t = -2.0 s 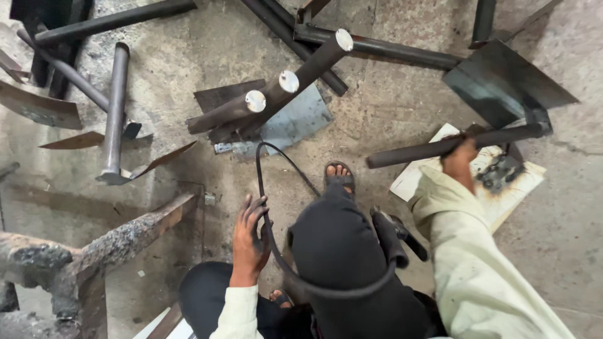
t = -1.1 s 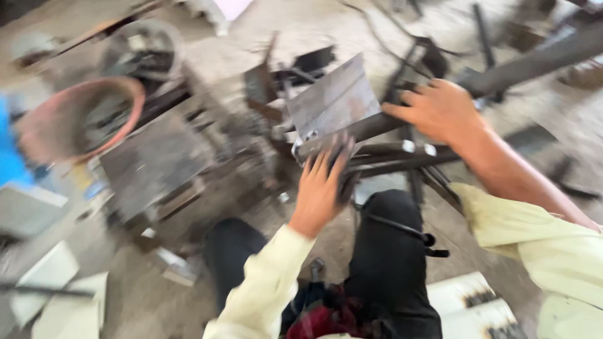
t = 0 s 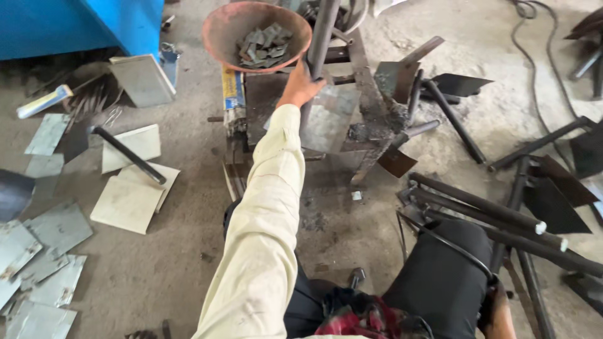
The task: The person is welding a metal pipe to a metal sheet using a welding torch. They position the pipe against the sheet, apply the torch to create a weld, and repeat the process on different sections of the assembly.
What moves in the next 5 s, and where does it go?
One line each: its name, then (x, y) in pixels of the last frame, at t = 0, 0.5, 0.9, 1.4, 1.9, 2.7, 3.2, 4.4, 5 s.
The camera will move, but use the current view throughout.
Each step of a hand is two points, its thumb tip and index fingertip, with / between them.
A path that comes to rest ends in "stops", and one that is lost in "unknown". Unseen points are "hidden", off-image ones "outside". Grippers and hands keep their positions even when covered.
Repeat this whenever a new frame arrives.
steel pipe with curved metal sheet attached: (318, 80) (303, 66) (298, 65) (298, 65) (298, 65) (313, 61) (295, 65) (294, 76) (336, 69)
black welding torch with cable: (490, 297) (512, 197) (423, 153) (398, 106) (403, 103) (413, 104) (404, 114) (338, 137) (393, 131)
left hand: (325, 79)/(302, 46) (292, 87)/(279, 66) (225, 144)/(193, 128) (203, 148)/(164, 126) (212, 130)/(173, 108) (304, 67)/(284, 49) (298, 69)/(278, 64) (300, 93)/(276, 69) (296, 92)/(303, 64)
right hand: (493, 271)/(471, 283) (485, 196)/(509, 191) (414, 158)/(425, 149) (371, 133)/(406, 118) (382, 132)/(421, 112) (386, 129)/(415, 122) (390, 123)/(415, 115) (322, 157)/(349, 144) (404, 140)/(388, 138)

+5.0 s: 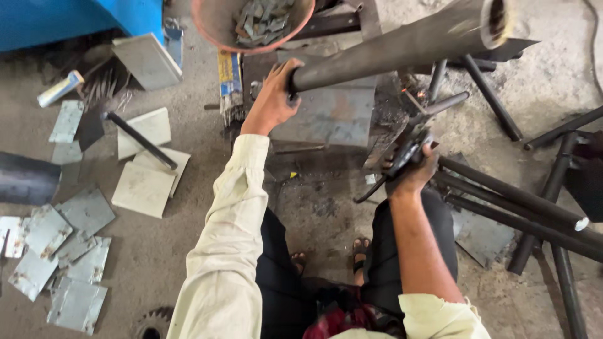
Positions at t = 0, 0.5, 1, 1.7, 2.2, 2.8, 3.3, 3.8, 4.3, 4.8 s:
steel pipe with curved metal sheet attached: (339, 71) (314, 65) (294, 85) (272, 84) (276, 91) (264, 91) (259, 95) (264, 93) (270, 89) (264, 95)
black welding torch with cable: (407, 153) (384, 151) (363, 161) (334, 118) (328, 115) stops
left hand: (297, 98)/(302, 65) (316, 68)/(306, 42) (305, 86)/(305, 70) (300, 89)/(292, 73) (304, 92)/(294, 70) (296, 97)/(293, 90) (294, 95)/(292, 91) (295, 95)/(291, 89) (299, 92)/(301, 79) (293, 97)/(290, 95)
right hand: (428, 147)/(408, 144) (385, 151)/(383, 146) (361, 162)/(369, 154) (314, 116)/(343, 114) (303, 119)/(332, 119) (301, 123)/(327, 116) (302, 123)/(326, 115) (303, 123)/(325, 117) stops

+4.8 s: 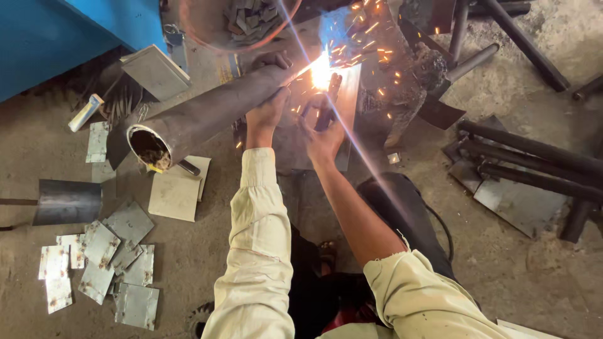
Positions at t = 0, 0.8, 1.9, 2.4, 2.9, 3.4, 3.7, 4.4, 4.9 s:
steel pipe with curved metal sheet attached: (250, 96) (249, 98) (251, 100) (252, 102) (252, 94) (274, 76) (331, 61) (324, 54) (317, 46)
black welding torch with cable: (326, 105) (326, 106) (325, 109) (325, 109) (326, 106) (357, 109) (434, 102) (362, 107) (326, 107)
left hand: (285, 89)/(282, 87) (284, 91)/(284, 96) (282, 100)/(280, 105) (287, 94)/(285, 98) (281, 103)/(282, 101) (295, 79)/(291, 69) (327, 66)/(316, 30) (307, 75)/(292, 40) (332, 166)/(334, 170)
right hand: (298, 118)/(319, 106) (297, 120)/(325, 103) (298, 120)/(327, 102) (297, 123)/(318, 110) (298, 120)/(319, 108) (355, 91)/(359, 92) (444, 83)/(430, 91) (357, 135)/(370, 95) (330, 138)/(329, 89)

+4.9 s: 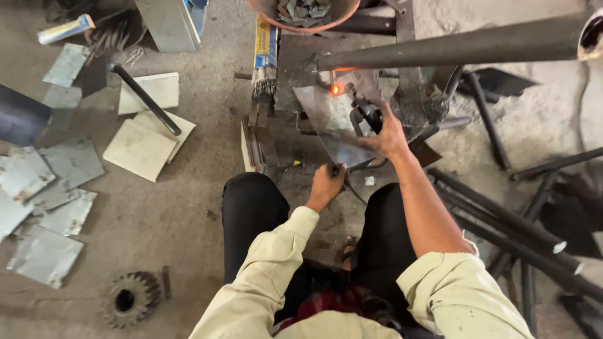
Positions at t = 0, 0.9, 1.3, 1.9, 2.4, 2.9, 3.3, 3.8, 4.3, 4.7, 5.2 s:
steel pipe with curved metal sheet attached: (377, 64) (361, 65) (361, 62) (359, 65) (362, 65) (364, 64) (365, 61) (363, 63) (362, 63) (358, 62) (357, 61)
black welding torch with cable: (366, 113) (355, 91) stops
left hand: (344, 165)/(340, 170) (315, 143)/(312, 146) (317, 146)/(313, 141) (319, 145)/(314, 142) (318, 146)/(314, 146) (319, 145)/(316, 147) (319, 145)/(316, 146) (320, 146)/(316, 145) (322, 145)/(317, 146) (323, 144)/(317, 142) (321, 143)/(316, 140)
right hand: (357, 140)/(374, 101) (353, 118)/(360, 76) (353, 121)/(360, 79) (355, 117)/(363, 79) (354, 117)/(359, 80) (351, 116)/(359, 80) (351, 116)/(362, 81) (350, 110)/(359, 80) (351, 120)/(361, 79) (353, 123)/(364, 84) (354, 123)/(367, 86)

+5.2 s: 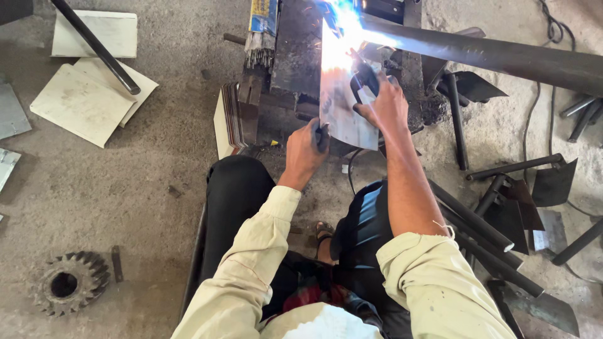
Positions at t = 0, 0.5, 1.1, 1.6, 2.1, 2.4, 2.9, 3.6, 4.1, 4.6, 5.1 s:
steel pipe with curved metal sheet attached: (388, 43) (392, 43) (403, 44) (405, 49) (408, 54) (473, 73) (438, 62) (397, 38) (325, 51) (305, 69) (307, 67)
black welding torch with cable: (365, 78) (366, 83) (373, 91) (448, 106) (469, 148) (473, 152) (468, 143) (460, 140) (421, 123) (395, 108) (392, 103)
left hand: (328, 127)/(323, 123) (326, 128)/(321, 126) (327, 131)/(319, 132) (326, 136)/(321, 142) (392, 169)/(384, 164) (469, 109)/(485, 50) (454, 55)/(477, 12) (417, 0)/outside (314, 41)/(266, 22) (295, 79)/(260, 58) (305, 82)/(259, 57)
right hand: (356, 108)/(377, 71) (358, 110)/(375, 72) (361, 106)/(377, 71) (429, 121)/(447, 108) (490, 142)/(471, 139) (494, 150)/(474, 146) (486, 144)/(464, 136) (469, 138)/(465, 134) (396, 144)/(438, 113) (375, 131)/(408, 100) (373, 125)/(404, 96)

